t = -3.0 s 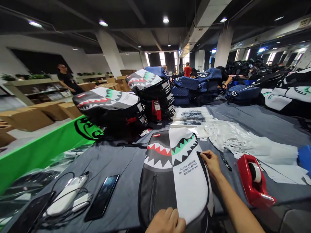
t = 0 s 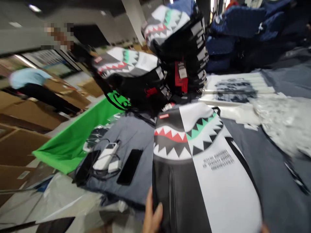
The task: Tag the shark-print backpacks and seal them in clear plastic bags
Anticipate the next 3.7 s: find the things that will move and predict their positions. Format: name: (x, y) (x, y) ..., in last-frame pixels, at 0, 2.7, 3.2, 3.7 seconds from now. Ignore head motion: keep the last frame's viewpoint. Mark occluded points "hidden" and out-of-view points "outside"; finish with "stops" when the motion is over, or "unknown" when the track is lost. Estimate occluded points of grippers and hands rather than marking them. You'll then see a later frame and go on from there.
black and white shark-print backpack: (202, 172) hidden hidden (200, 190)

